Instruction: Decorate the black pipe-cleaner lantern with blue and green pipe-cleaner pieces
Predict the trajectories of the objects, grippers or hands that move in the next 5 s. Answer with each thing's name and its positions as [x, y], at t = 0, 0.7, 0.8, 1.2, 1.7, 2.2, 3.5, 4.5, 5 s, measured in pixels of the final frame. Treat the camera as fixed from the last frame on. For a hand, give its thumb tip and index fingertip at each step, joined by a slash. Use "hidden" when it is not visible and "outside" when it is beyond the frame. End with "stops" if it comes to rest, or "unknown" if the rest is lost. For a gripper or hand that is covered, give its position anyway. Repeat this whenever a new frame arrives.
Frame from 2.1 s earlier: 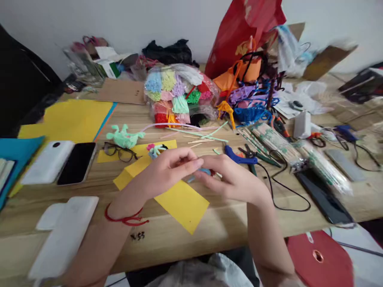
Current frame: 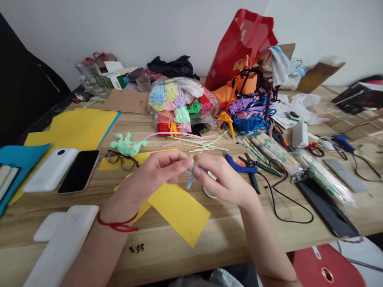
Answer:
light blue pipe-cleaner bow: [193, 171] [200, 169] [200, 169] [202, 169] [201, 170] [202, 170] [190, 149] [187, 140] [193, 153]
left hand: [198, 162]/[190, 173] [205, 161]/[193, 173] [205, 160]/[193, 173] [206, 160]/[192, 172] [207, 162]/[192, 174] [206, 160]/[193, 173] [185, 141]/[183, 147] [187, 153]/[186, 154] [184, 156]/[187, 161]
right hand: [191, 172]/[201, 183] [197, 169]/[207, 178] [198, 170]/[206, 179] [198, 170]/[205, 179] [197, 173]/[201, 183] [198, 172]/[202, 181] [194, 151]/[197, 152] [187, 147]/[190, 146] [190, 161]/[190, 159]

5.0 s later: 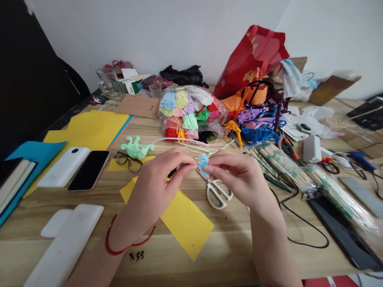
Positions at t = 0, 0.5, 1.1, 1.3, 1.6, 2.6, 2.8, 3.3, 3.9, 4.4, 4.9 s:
light blue pipe-cleaner bow: [203, 163] [207, 154] [202, 153] [202, 154] [200, 152] [198, 158] [196, 167] [192, 180] [198, 159] [198, 158] [196, 155]
left hand: [194, 165]/[197, 170] [198, 164]/[199, 168] [196, 163]/[197, 167] [196, 163]/[197, 168] [197, 161]/[197, 166] [197, 162]/[199, 165] [192, 164]/[195, 172] [190, 172]/[193, 183] [194, 161]/[192, 163] [193, 163]/[188, 167] [193, 156]/[189, 161]
right hand: [200, 171]/[200, 168] [204, 162]/[210, 158] [202, 158]/[208, 156] [202, 157]/[206, 158] [203, 157]/[203, 152] [203, 159]/[204, 163] [199, 169]/[202, 172] [190, 182]/[194, 181] [192, 171]/[197, 166] [194, 168]/[199, 164] [196, 164]/[202, 158]

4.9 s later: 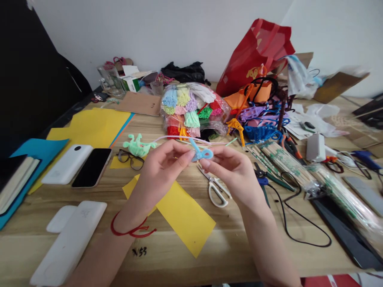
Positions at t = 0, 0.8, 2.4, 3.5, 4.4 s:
light blue pipe-cleaner bow: [199, 153] [205, 161] [191, 156] [213, 148] [208, 153]
black pipe-cleaner lantern: [179, 167] [179, 167] [176, 164] [188, 158] [190, 160]
left hand: [196, 154]/[193, 159] [203, 163]/[203, 165] [175, 170]/[176, 160] [196, 163]/[188, 131] [197, 167]/[188, 131]
right hand: [200, 162]/[205, 156] [206, 164]/[208, 165] [191, 161]/[196, 158] [214, 154]/[217, 151] [211, 162]/[212, 157]

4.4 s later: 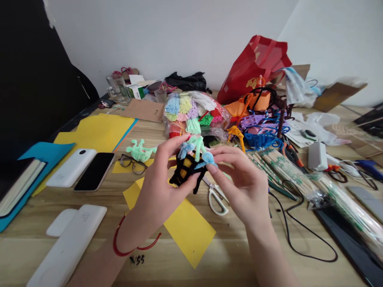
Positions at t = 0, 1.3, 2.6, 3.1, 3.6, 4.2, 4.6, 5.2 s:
light blue pipe-cleaner bow: [207, 159] [201, 166] [202, 165] [199, 156] [196, 150] [195, 153] [199, 156] [218, 151]
left hand: [197, 173]/[188, 138] [195, 176]/[189, 137] [196, 169]/[185, 148] [191, 160]/[181, 146] [189, 159]/[191, 147] [191, 163]/[187, 149] [192, 167]/[193, 150] [185, 168]/[197, 141]
right hand: [210, 168]/[211, 163] [212, 169]/[205, 166] [215, 166]/[209, 168] [219, 159]/[220, 157] [202, 169]/[201, 168] [200, 170]/[199, 168] [209, 164]/[215, 156] [223, 152]/[226, 153]

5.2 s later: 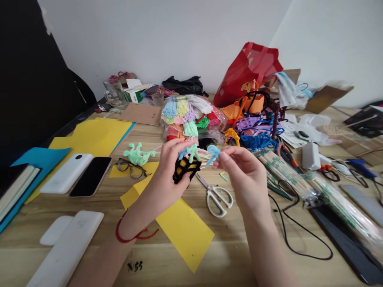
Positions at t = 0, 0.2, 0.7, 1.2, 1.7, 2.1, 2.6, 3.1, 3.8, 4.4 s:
light blue pipe-cleaner bow: [213, 154] [206, 161] [186, 199] stops
black pipe-cleaner lantern: [187, 164] [185, 164] [169, 177] [163, 181] stops
long lilac pipe cleaner: hidden hidden hidden [182, 146] [202, 128] [170, 162] [181, 183] [172, 178] [169, 194] [205, 159]
left hand: [183, 171]/[194, 144] [180, 172]/[187, 147] [167, 182]/[169, 167] [166, 186]/[158, 171] [159, 170]/[164, 156] [201, 166]/[211, 157] [202, 169]/[204, 179] [201, 166]/[197, 177] [198, 158]/[194, 175] [202, 161]/[205, 161]
right hand: [219, 155]/[223, 155] [211, 163]/[212, 160] [189, 197]/[189, 196] [200, 157]/[201, 152] [224, 141]/[220, 140] [221, 163]/[220, 157] [220, 167]/[217, 167] [213, 170]/[211, 171] [204, 173]/[207, 174] [216, 171]/[215, 170]

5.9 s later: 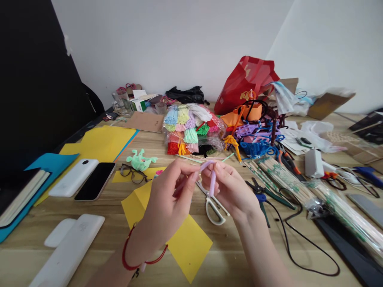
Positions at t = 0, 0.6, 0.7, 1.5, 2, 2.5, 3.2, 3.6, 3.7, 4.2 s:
long lilac pipe cleaner: [200, 168] [202, 170] [199, 168] [173, 216] [183, 223] [176, 222] [174, 221] [186, 219] [184, 208] [125, 186]
left hand: [196, 175]/[201, 176] [200, 178]/[204, 177] [197, 174]/[201, 173] [203, 175]/[205, 181] [206, 180]/[208, 189] [206, 182]/[209, 178] [203, 183]/[208, 179] [198, 178]/[201, 174] [194, 172]/[197, 170] [189, 178]/[194, 183]
right hand: [212, 165]/[208, 175] [212, 167]/[208, 167] [210, 168]/[207, 168] [211, 165]/[210, 165] [208, 169]/[209, 173] [213, 162]/[204, 168] [223, 172]/[212, 175] [203, 166]/[203, 171] [197, 167]/[198, 172] [195, 179]/[197, 185]

